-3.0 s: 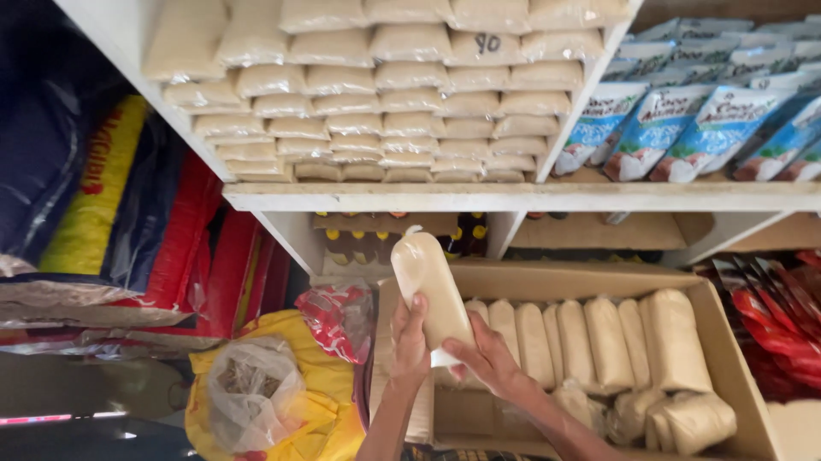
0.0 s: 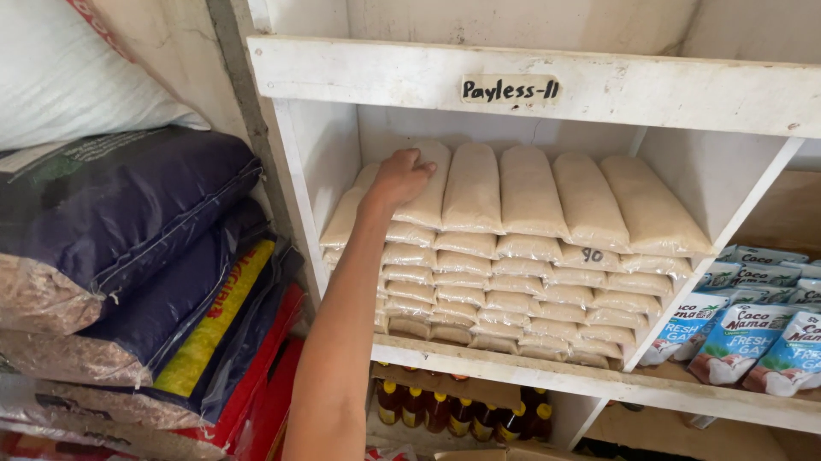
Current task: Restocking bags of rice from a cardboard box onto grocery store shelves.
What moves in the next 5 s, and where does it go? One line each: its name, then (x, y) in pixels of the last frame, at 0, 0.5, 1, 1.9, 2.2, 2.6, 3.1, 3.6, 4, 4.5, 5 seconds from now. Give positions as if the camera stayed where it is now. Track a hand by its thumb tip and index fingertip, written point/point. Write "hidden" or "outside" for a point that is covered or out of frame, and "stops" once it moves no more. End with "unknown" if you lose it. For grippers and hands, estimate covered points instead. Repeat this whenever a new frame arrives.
left hand: (432, 167)/(418, 164) (430, 162)/(418, 147) (405, 261)/(384, 229) outside outside outside outside outside outside outside outside

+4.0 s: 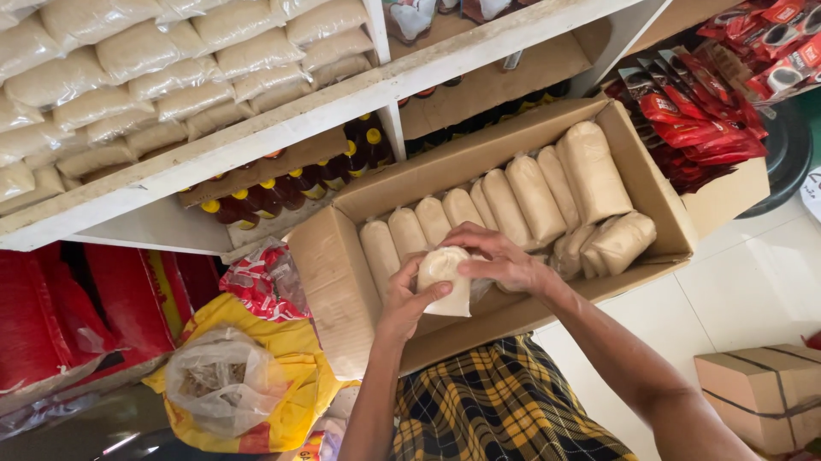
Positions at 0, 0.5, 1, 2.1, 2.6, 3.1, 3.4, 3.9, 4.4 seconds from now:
small knotted bag of rice: (444, 280) (428, 278) (427, 277) (408, 271) (408, 278) (398, 268) (375, 253) (373, 274) (371, 280)
small knotted bag of rice: (519, 271) (519, 271) (513, 270) (430, 277) (428, 285) (421, 286) (391, 290) (393, 284) (382, 299)
left hand: (450, 286)/(443, 261) (412, 271)/(421, 259) (417, 278)/(416, 256) (437, 276)/(428, 257) (414, 273)/(418, 258) (365, 263)/(406, 244) (378, 263)/(391, 237) (365, 274)/(364, 244) (369, 278)/(359, 249)
right hand: (462, 264)/(441, 250) (463, 239)/(461, 235) (503, 270)/(492, 263) (445, 261)/(429, 222) (445, 256)/(437, 238) (460, 246)/(440, 218) (435, 256)/(416, 236) (447, 242)/(424, 223) (431, 264)/(416, 228)

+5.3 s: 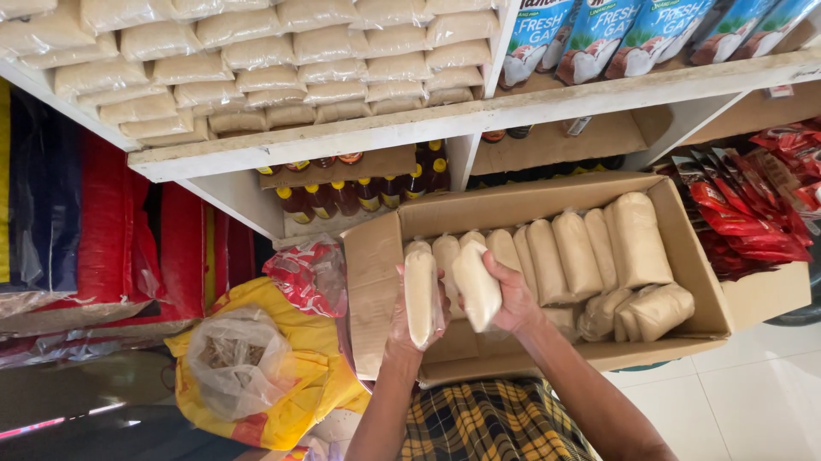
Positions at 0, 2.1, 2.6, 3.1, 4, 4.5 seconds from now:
small knotted bag of rice: (419, 295) hidden hidden hidden outside outside
small knotted bag of rice: (476, 286) outside outside outside stops
right hand: (492, 255)/(465, 265) outside outside (13, 59)/outside outside outside

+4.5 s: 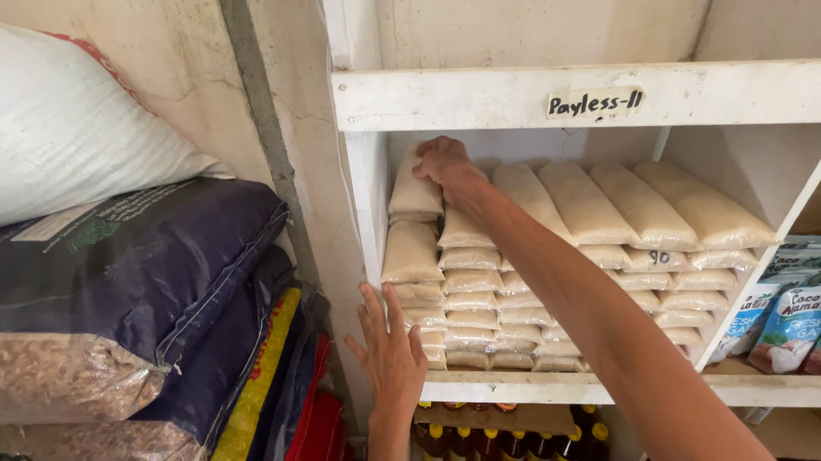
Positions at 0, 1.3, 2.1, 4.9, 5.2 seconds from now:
left hand: (416, 328)/(387, 287) (417, 326)/(388, 284) (417, 321)/(389, 279) outside outside
right hand: (415, 170)/(418, 150) (408, 172)/(420, 180) (415, 205)/(414, 178) outside outside

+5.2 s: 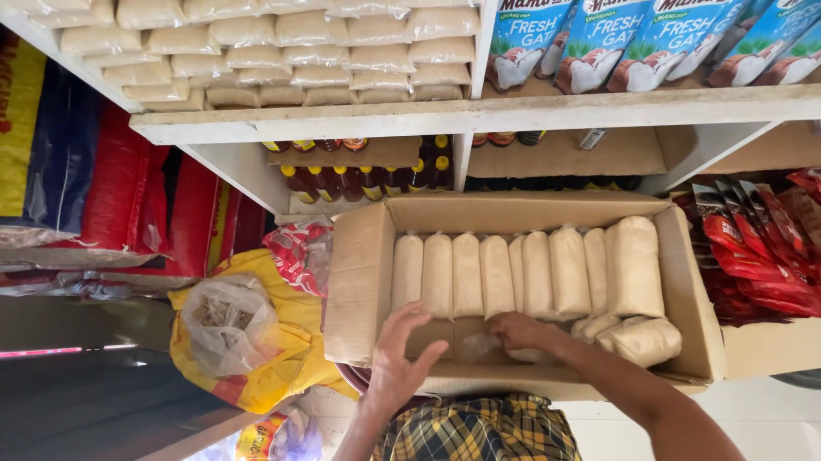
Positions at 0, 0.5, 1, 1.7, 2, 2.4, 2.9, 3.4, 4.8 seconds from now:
small knotted bag of rice: (530, 350) (447, 307) (450, 316) (434, 312) (438, 314) (429, 315) (450, 321) (464, 316) (473, 324)
small knotted bag of rice: (643, 342) (643, 342) (643, 342) (643, 342) (643, 342) (643, 342) (639, 341) (641, 338) (470, 295)
left hand: (447, 350)/(426, 317) (454, 332)/(434, 274) (457, 323)/(455, 294) (435, 299)/(430, 287) (423, 296)/(432, 286) (423, 299)/(426, 291) (448, 311)/(447, 298) (461, 313)/(447, 279) (454, 314)/(459, 291)
right hand: (499, 342)/(491, 333) (465, 295)/(458, 287) (477, 245)/(478, 243) (443, 318)/(434, 278) (442, 303)/(440, 281) (484, 315)/(485, 300) (642, 352)/(628, 313) (658, 349)/(643, 325) (516, 251)/(493, 256)

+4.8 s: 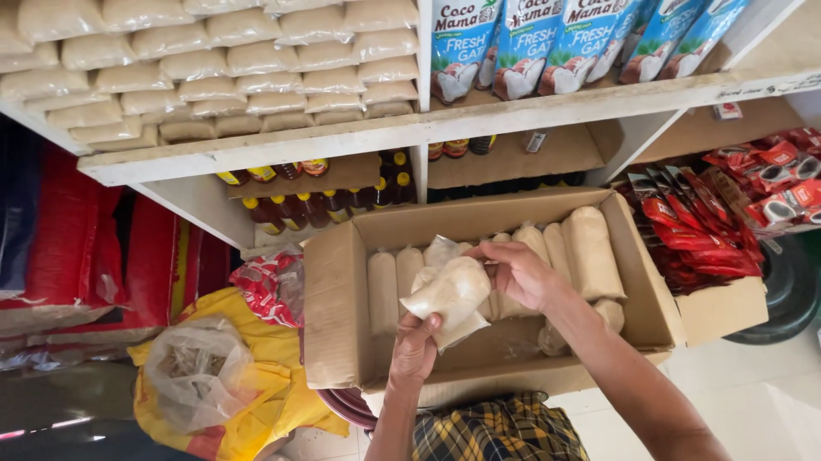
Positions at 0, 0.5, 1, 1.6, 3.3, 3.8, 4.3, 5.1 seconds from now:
small knotted bag of rice: (455, 323) (434, 315) (389, 304) (349, 295) hidden hidden (268, 287) (184, 210)
small knotted bag of rice: (448, 292) (413, 283) (389, 281) (380, 281) outside outside outside outside
left hand: (436, 315)/(439, 293) (408, 314)/(411, 284) (392, 307)/(387, 281) (337, 300)/(353, 276) unknown
right hand: (485, 247)/(465, 255) (451, 258)/(433, 251) (403, 304)/(399, 263) (384, 249)/(373, 252) outside outside (27, 156)/outside (156, 203)/(150, 180)

